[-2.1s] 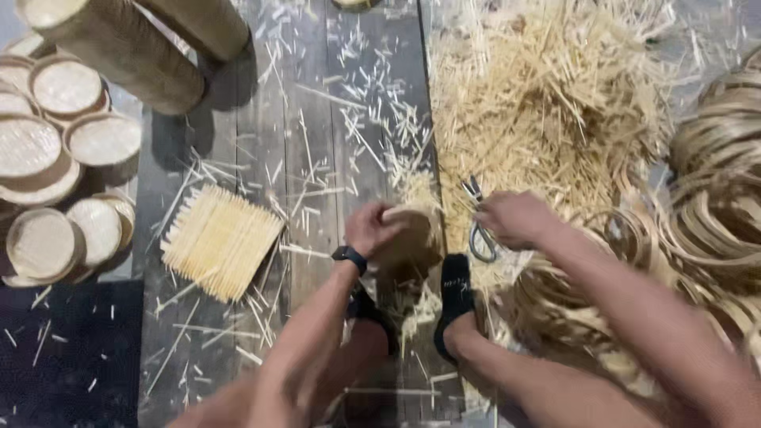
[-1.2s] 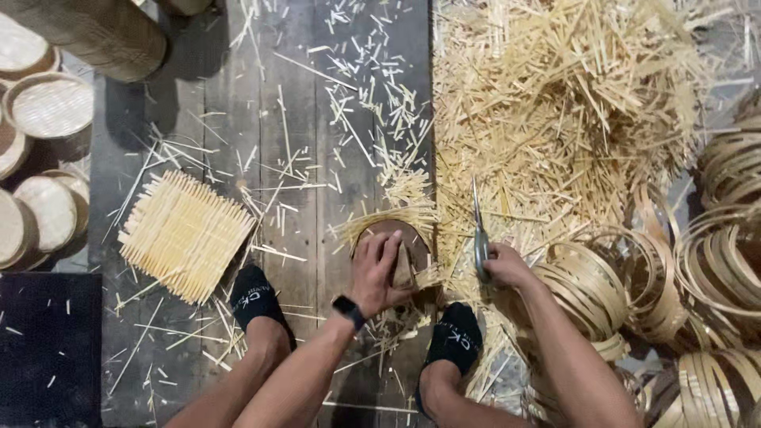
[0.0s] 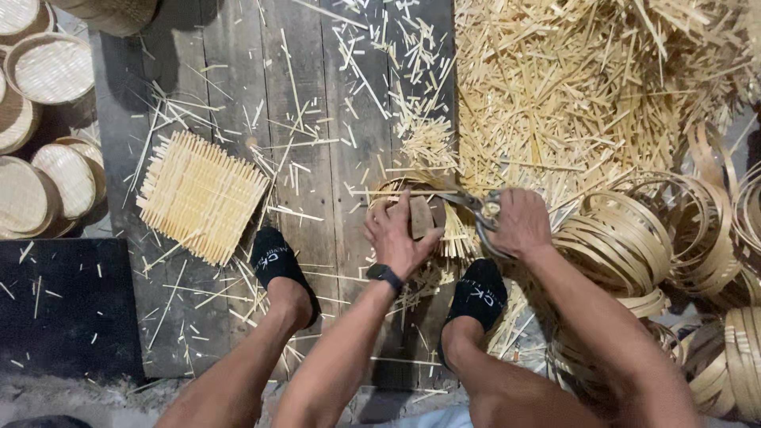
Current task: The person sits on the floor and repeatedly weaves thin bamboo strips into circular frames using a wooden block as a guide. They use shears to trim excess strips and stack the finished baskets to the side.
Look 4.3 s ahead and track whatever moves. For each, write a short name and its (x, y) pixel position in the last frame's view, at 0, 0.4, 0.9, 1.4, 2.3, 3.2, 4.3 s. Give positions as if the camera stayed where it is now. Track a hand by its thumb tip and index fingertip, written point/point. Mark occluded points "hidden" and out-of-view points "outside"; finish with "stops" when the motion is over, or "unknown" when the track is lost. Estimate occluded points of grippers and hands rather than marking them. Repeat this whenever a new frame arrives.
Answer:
large metal shears: (478, 209) (475, 206) (470, 203) (463, 202) (471, 210) (466, 211) (497, 210)
round wooden mold with block handle: (413, 214) (409, 218) (411, 220) (412, 223) (402, 225) stops
round woven bamboo basket: (410, 208) (407, 212) (409, 213) (410, 219) (401, 223) (405, 222) (408, 225)
woven bamboo offcut: hidden hidden hidden (418, 194) (453, 209) (470, 200) (475, 182)
left hand: (436, 237)/(407, 192) (428, 239)/(418, 196) (428, 242)/(406, 193) (421, 243)/(402, 191) (399, 251)/(408, 204) (419, 253)/(393, 193) (409, 258)/(413, 203)
right hand: (484, 220)/(503, 203) (489, 215)/(505, 205) (483, 218)/(501, 197) (480, 219)/(494, 195) (488, 213)/(497, 213) (495, 205)/(496, 204) (495, 207)/(504, 213)

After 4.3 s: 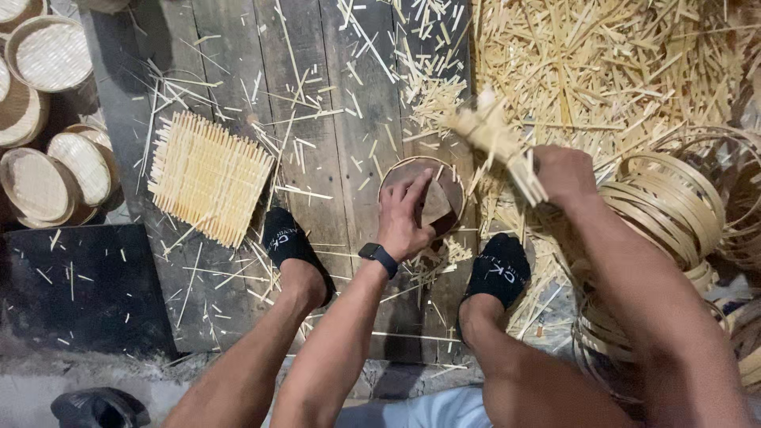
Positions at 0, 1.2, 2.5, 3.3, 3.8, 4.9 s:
large metal shears: (523, 172) (535, 143) stops
round wooden mold with block handle: (422, 197) (437, 209) (451, 200) (464, 238) (476, 235) (421, 169)
round woven bamboo basket: (422, 195) (438, 207) (439, 190) (388, 178) (271, 34) (281, 37)
left hand: (425, 231)/(427, 171) (401, 186)/(397, 191) (428, 203)/(422, 180) (423, 211)/(419, 190) (293, 92)/(298, 69) (268, 172)/(224, 146)
right hand: (521, 170)/(531, 176) (474, 215)/(481, 207) (445, 224)/(470, 189) (483, 248)/(473, 216) (498, 240)/(483, 218) (459, 212)/(453, 217)

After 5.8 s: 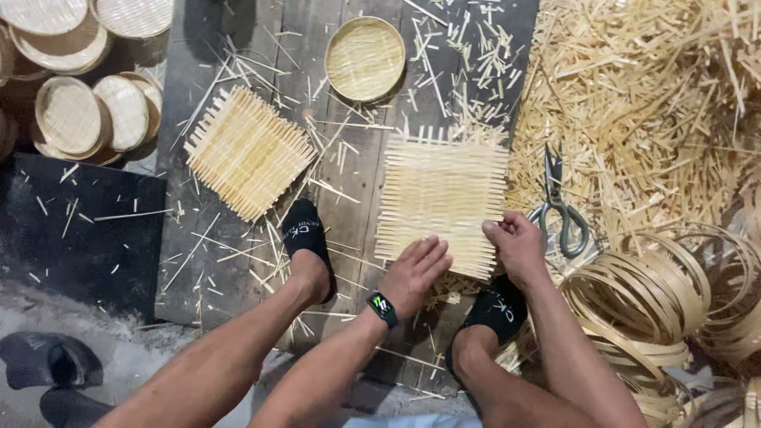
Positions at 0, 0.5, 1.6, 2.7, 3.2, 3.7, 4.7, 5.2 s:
thin bamboo hoop: hidden hidden outside (490, 289) (469, 262) (440, 214) stops
left hand: (435, 286)/(451, 255) (394, 212)/(383, 200) (343, 210)/(334, 193) (450, 201)/(452, 229) (411, 190)/(420, 212) (400, 204)/(395, 195) (404, 209)/(397, 200) (404, 212)/(398, 202)
right hand: (487, 224)/(491, 220) (477, 236)/(485, 226) (707, 335)/(720, 343) (572, 216)/(558, 250) (554, 201)/(530, 224) (484, 209)/(490, 202) stops

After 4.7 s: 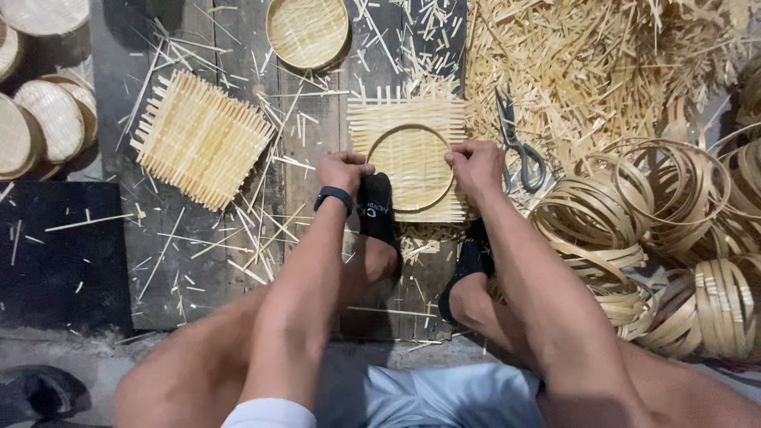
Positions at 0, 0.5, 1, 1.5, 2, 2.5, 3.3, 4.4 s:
large metal shears: (514, 145) (514, 145) (514, 145) (514, 145) (514, 145) (514, 145) (505, 156) (466, 185)
round wooden mold with block handle: hidden hidden hidden hidden hidden (418, 161) (406, 175) (408, 169)
woven bamboo mat shaped into a basket: (408, 157) (408, 157) (424, 149) (412, 165) (411, 170) (422, 143) (408, 166) (408, 165)
thin bamboo hoop: (410, 168) (410, 169) (418, 166) (413, 170) (411, 172) (420, 143) hidden hidden
left hand: (373, 167)/(365, 159) (373, 169)/(366, 161) (405, 130)/(406, 127) (402, 124)/(402, 128) (405, 118)/(395, 134) (416, 141)/(404, 125) (425, 187)/(403, 143) (410, 201)/(403, 152)
right hand: (448, 154)/(454, 148) (446, 158)/(453, 150) (391, 210)/(396, 161) (414, 129)/(415, 130) (412, 117)/(418, 139) (522, 127)/(542, 133) (493, 179)/(503, 178) (454, 200)/(460, 220)

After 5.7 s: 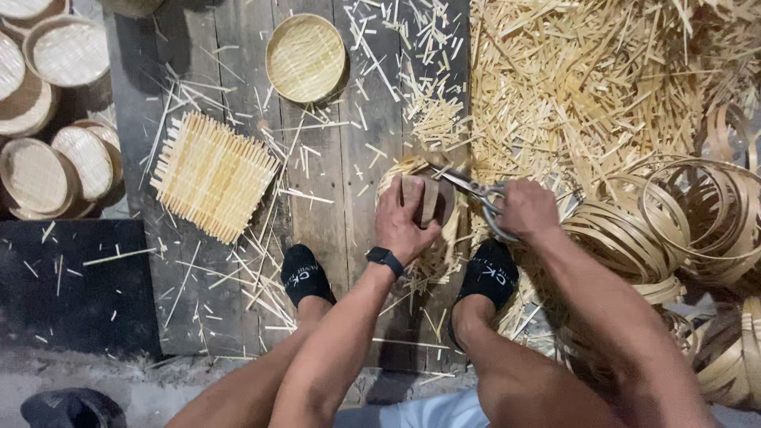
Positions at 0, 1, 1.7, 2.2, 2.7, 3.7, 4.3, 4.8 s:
large metal shears: (478, 194) (487, 196) (486, 198) (487, 200) (480, 195) (479, 194) (549, 235) (550, 90)
round wooden mold with block handle: (421, 199) (421, 205) (407, 208) (408, 205) (412, 202) (407, 202) stops
woven bamboo mat shaped into a basket: (417, 190) (416, 197) (406, 205) (407, 202) (412, 200) (407, 201) stops
woven bamboo offcut: hidden (421, 175) (453, 204) (456, 208) (464, 205) (466, 192) (550, 73) hidden
left hand: (434, 226)/(423, 179) (438, 224)/(419, 181) (431, 238)/(420, 187) (422, 233)/(415, 179) (440, 219)/(425, 178) (417, 237)/(435, 212) (428, 230)/(415, 186) (389, 186)/(371, 163)
right hand: (496, 204)/(512, 202) (494, 205)/(510, 198) (501, 200)/(508, 201) (491, 204)/(506, 196) (487, 204)/(505, 189) (489, 202)/(492, 191) (544, 225)/(574, 231) (527, 107)/(559, 123)

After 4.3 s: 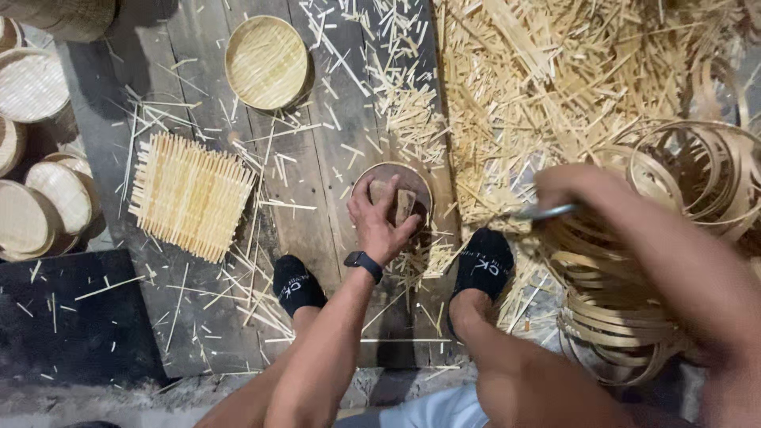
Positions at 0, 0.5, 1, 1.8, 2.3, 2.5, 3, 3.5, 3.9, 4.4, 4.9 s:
large metal shears: (541, 212) (526, 61) (495, 114) stops
round wooden mold with block handle: (394, 200) (392, 201) (424, 212) (421, 211) (414, 199) (416, 202) (428, 198) (457, 223) stops
woven bamboo mat shaped into a basket: (394, 199) (392, 198) (424, 210) (421, 209) (414, 200) (416, 204) (414, 186) (369, 190) (365, 178) (263, 52) (261, 49)
left hand: (415, 221)/(396, 178) (370, 180)/(350, 159) (415, 169)/(412, 166) (388, 206)/(387, 204) (396, 217)/(398, 216) (404, 224)/(404, 222) (406, 194)/(400, 173) (331, 161)/(336, 166) (385, 224)/(387, 201) (287, 97)/(291, 74) (318, 108)/(304, 82)
right hand: (534, 201)/(566, 204) (503, 81)/(539, 94) (446, 189)/(449, 186) (453, 204)/(453, 204) (451, 211)/(449, 218) (448, 218)/(450, 222) (423, 211)/(441, 187) (479, 226)/(465, 208) stops

